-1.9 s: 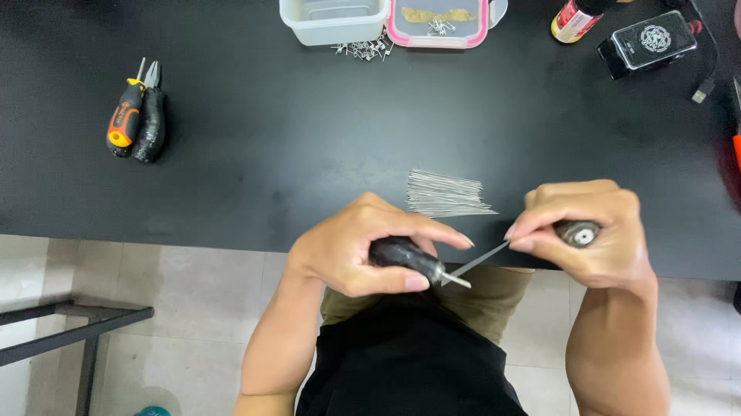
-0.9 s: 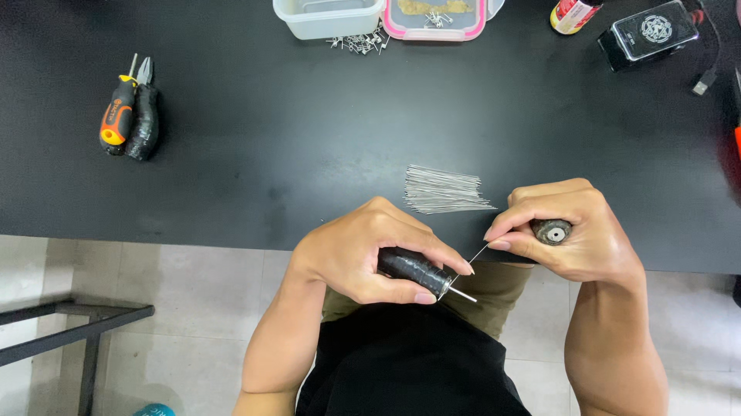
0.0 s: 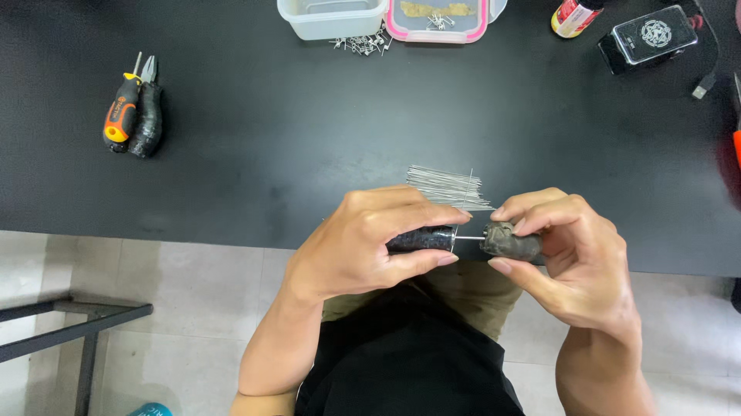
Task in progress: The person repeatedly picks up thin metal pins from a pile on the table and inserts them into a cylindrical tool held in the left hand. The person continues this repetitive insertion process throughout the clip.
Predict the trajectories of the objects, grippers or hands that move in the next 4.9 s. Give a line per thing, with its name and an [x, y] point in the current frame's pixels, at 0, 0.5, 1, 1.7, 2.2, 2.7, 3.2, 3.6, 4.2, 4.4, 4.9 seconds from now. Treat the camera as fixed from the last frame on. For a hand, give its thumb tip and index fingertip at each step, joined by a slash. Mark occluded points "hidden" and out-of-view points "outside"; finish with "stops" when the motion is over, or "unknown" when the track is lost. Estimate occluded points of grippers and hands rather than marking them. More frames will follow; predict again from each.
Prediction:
black cylindrical tool with metal rod: [421, 239] [421, 238] [425, 239] [450, 248] [443, 241] [441, 236] [442, 241] [426, 243] [407, 227] [393, 210] [371, 190]
gray-brown cylindrical winding tool: [511, 242] [507, 236] [489, 239] [494, 240] [481, 232] [483, 224] [488, 234] [486, 235] [526, 208] [523, 210] [520, 213]
thin metal pin: [464, 202] [458, 200] [455, 203] [474, 271] [458, 232] [452, 233] [459, 242] [449, 242] [438, 222] hidden hidden
left hand: [454, 258]/[462, 221] [453, 255]/[459, 218] [454, 258]/[459, 220] [459, 260]/[472, 221] [449, 256]/[482, 182] [442, 248]/[461, 210] [448, 253]/[452, 226] [444, 263]/[454, 184] [429, 234]/[433, 214] [408, 218]/[416, 197] [391, 202]/[388, 113]
right hand: [493, 262]/[523, 236] [494, 255]/[516, 242] [482, 254]/[506, 233] [490, 279]/[503, 213] [504, 223]/[480, 229] [516, 196]/[471, 212] [476, 261]/[475, 218] [480, 258]/[485, 218] [489, 192]/[493, 193] [485, 193]/[490, 196] [475, 195]/[474, 197]

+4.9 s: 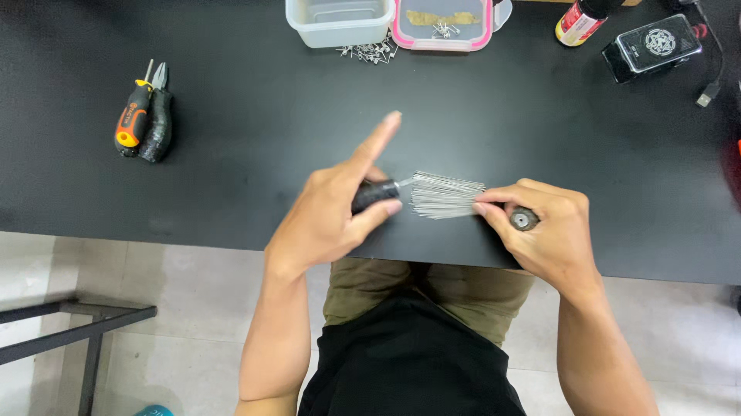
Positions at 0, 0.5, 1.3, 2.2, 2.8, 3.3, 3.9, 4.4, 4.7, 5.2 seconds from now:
black cylindrical tool with metal rod: [375, 194] [387, 225] [416, 270] [421, 247] [428, 250] [455, 261] [445, 250] [445, 251] [445, 247] [427, 250]
gray-brown cylindrical winding tool: [523, 218] [593, 219] [554, 243] [512, 250] [492, 251] [502, 256] [488, 238] [489, 240] [489, 233] [511, 244]
thin metal pin: hidden [493, 219] [465, 272] [468, 209] [462, 211] [481, 290] [458, 247] [463, 260] [461, 249] [454, 247]
left hand: [395, 207]/[393, 119] [414, 243]/[435, 208] [438, 298]/[471, 263] [456, 268]/[466, 226] [460, 270]/[466, 229] [464, 274]/[487, 223] [446, 259]/[470, 224] [446, 264]/[472, 218] [448, 258]/[449, 234] [452, 279]/[462, 193]
right hand: [478, 200]/[477, 202] [519, 207]/[529, 207] [489, 244]/[489, 246] [495, 272]/[526, 241] [488, 269]/[514, 246] [501, 278]/[509, 243] [524, 212]/[474, 217] [491, 257]/[486, 229] [492, 292]/[478, 196] [502, 267]/[507, 225]

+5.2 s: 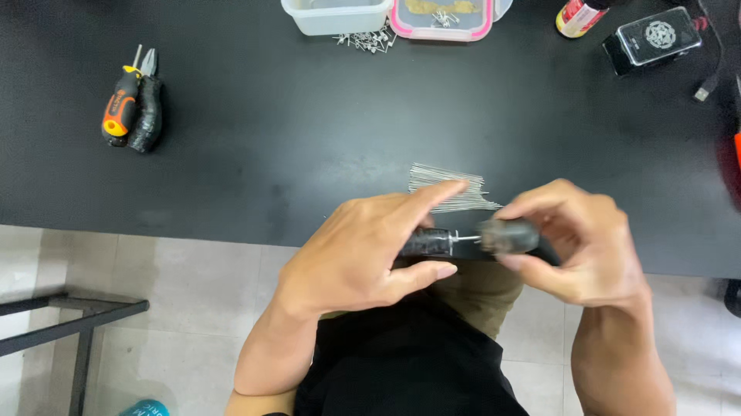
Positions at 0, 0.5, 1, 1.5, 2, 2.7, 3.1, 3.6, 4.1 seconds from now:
black cylindrical tool with metal rod: [427, 243] [411, 226] [339, 144] [374, 188] [401, 239] [419, 261] [421, 263] [417, 250] [424, 242]
gray-brown cylindrical winding tool: [511, 237] [541, 200] [525, 210] [528, 209] [596, 223] [566, 238] [565, 238] [512, 230] [515, 246]
thin metal pin: [454, 239] [440, 221] hidden hidden hidden hidden hidden hidden hidden
thin metal pin: hidden hidden hidden hidden [489, 239] [468, 266] [471, 265] [475, 218] [469, 207]
left hand: [452, 272]/[463, 185] [432, 236]/[435, 217] [347, 154]/[344, 78] [402, 204]/[409, 144] [425, 262]/[456, 224] [440, 292]/[478, 253] [443, 295]/[476, 263] [444, 271]/[470, 233] [451, 258]/[467, 220]
right hand: [501, 260]/[507, 217] [504, 178]/[513, 184] [478, 201]/[507, 215] [483, 190]/[482, 191] [520, 216]/[527, 217] [497, 237]/[498, 240] [497, 238]/[498, 239] [534, 236]/[531, 220] [498, 265]/[528, 250]

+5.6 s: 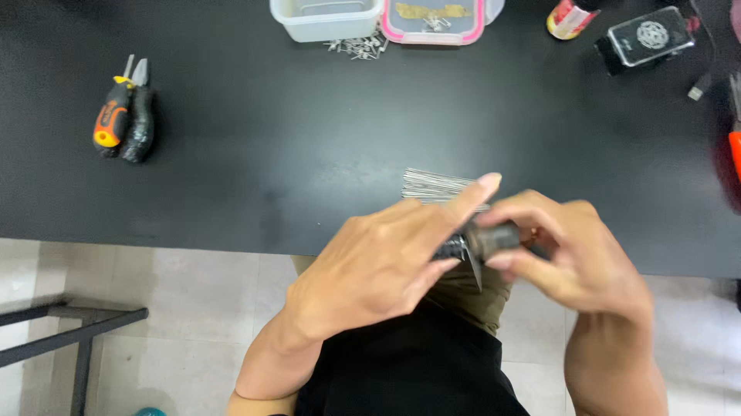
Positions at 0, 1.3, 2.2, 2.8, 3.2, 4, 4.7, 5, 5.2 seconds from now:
black cylindrical tool with metal rod: [450, 248] [440, 241] [410, 230] [394, 209] [350, 171] [404, 251] [410, 261] stops
gray-brown cylindrical winding tool: [494, 239] [478, 237] [527, 210] [525, 211] [512, 215] [572, 230] [550, 229] [548, 229] [542, 224]
thin metal pin: [475, 267] [453, 237] [437, 226] hidden hidden hidden hidden hidden hidden
left hand: [452, 263]/[485, 184] [423, 249]/[470, 179] [433, 239]/[430, 222] [408, 217]/[413, 196] [362, 183]/[354, 98] [426, 273]/[461, 233] [433, 290]/[464, 258] [432, 292]/[461, 265] [434, 288]/[461, 265]
right hand: [492, 261]/[485, 224] [493, 209]/[519, 255] [489, 196]/[497, 194] [485, 197]/[493, 202] [464, 215]/[471, 191] [501, 237]/[508, 234] [487, 232]/[487, 232] [485, 233]/[488, 233] [488, 247]/[496, 210]

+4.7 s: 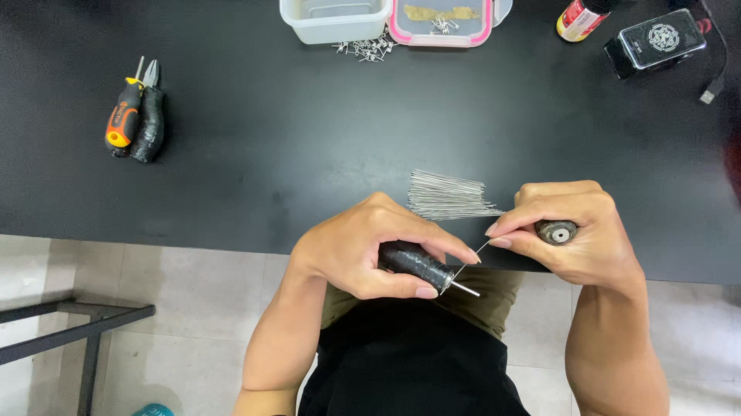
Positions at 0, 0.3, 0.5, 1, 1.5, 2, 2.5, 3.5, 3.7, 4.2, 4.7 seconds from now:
black cylindrical tool with metal rod: [416, 263] [417, 266] [416, 265] [424, 247] [429, 247] [457, 261] [448, 247] [443, 240] [444, 248] [426, 246] [412, 232]
gray-brown cylindrical winding tool: [557, 232] [555, 232] [549, 227] [511, 248] [493, 248] [502, 257] [490, 237] [485, 229] [490, 240] [522, 230] [534, 211]
thin metal pin: [467, 265] [469, 261] [474, 251] [468, 212] [463, 212] [483, 300] [464, 274] [455, 237] [460, 250] [452, 241] [446, 228]
left hand: [439, 293]/[470, 261] [438, 295]/[467, 268] [440, 291]/[467, 268] [454, 267]/[465, 230] [456, 265]/[465, 228] [465, 273]/[487, 224] [450, 258]/[472, 221] [443, 253]/[462, 219] [449, 260]/[450, 235] [449, 276]/[460, 190] [433, 243]/[440, 221]
right hand: [493, 235]/[494, 235] [491, 236]/[494, 236] [494, 250]/[502, 213] [492, 269]/[522, 240] [490, 266]/[511, 239] [533, 226]/[522, 279] [503, 247]/[481, 197] [517, 201]/[503, 253] [493, 248]/[478, 226] [514, 251]/[532, 215] [499, 197]/[503, 199]

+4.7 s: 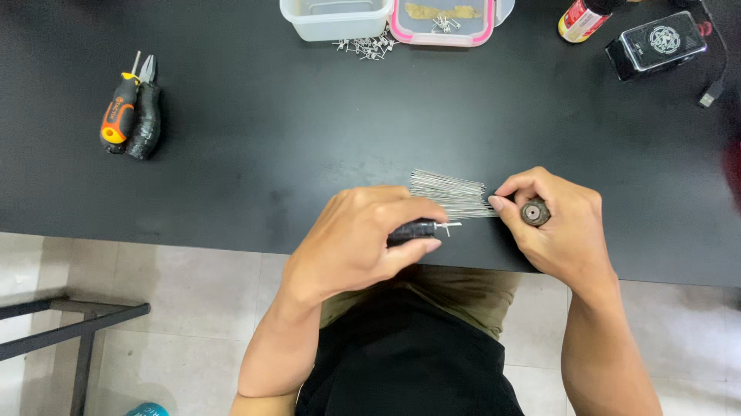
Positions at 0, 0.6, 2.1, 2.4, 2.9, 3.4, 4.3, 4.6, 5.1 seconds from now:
black cylindrical tool with metal rod: [412, 231] [364, 179] [418, 270] [418, 245] [419, 242] [425, 244] [449, 245] [444, 237] [442, 238]
gray-brown cylindrical winding tool: [534, 211] [520, 221] [554, 241] [507, 246] [506, 243] [491, 247] [492, 237] [485, 225] [488, 227]
thin metal pin: hidden hidden [471, 266] [466, 214] [462, 205] [459, 208] [468, 270] [460, 252] [464, 247]
left hand: [433, 242]/[440, 221] [380, 193]/[379, 112] [441, 297]/[468, 274] [453, 277]/[464, 228] [452, 259]/[461, 222] [456, 265]/[463, 224] [456, 254]/[480, 214] [447, 248]/[462, 214] [448, 251]/[470, 179]
right hand: [499, 197]/[503, 199] [478, 206]/[478, 204] [488, 250]/[492, 244] [521, 252]/[532, 239] [504, 264]/[533, 253] [494, 268]/[522, 245] [485, 265]/[490, 226] [488, 246]/[475, 190] [482, 249]/[476, 217]

